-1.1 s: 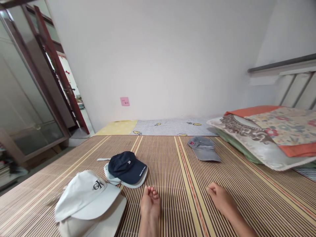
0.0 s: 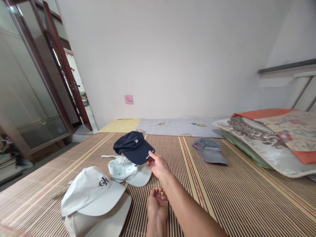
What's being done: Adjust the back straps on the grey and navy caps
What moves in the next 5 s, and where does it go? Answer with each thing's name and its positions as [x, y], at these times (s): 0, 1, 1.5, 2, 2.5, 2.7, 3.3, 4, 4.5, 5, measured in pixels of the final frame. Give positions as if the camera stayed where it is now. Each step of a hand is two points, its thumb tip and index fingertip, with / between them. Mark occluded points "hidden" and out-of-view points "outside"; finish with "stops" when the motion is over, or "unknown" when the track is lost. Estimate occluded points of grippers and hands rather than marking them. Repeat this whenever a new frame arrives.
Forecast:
navy baseball cap: [133, 147] [199, 199] [191, 198] [190, 195] [195, 197] [195, 199] [199, 204] [200, 204] stops
left hand: [156, 188]/[156, 189] [171, 185]/[172, 183] [168, 194]/[174, 196] [179, 206]/[183, 200] [178, 197]/[180, 197] [177, 193]/[178, 193] [181, 196]/[176, 197] [180, 200]/[178, 200] [182, 200]/[179, 204] [184, 199]/[182, 206]
right hand: [148, 150]/[148, 153] [216, 180]/[214, 176] [216, 199]/[207, 201] unknown

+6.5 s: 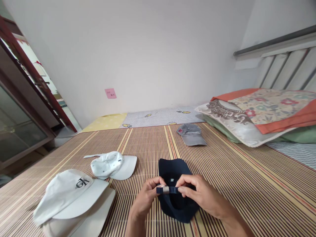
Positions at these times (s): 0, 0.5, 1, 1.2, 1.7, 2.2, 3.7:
left hand: [167, 186]/[164, 191] [168, 186]/[166, 192] [168, 186]/[166, 193] [161, 177]/[166, 192] [166, 193]/[167, 189] [167, 189]/[165, 190] [172, 201]/[167, 195]

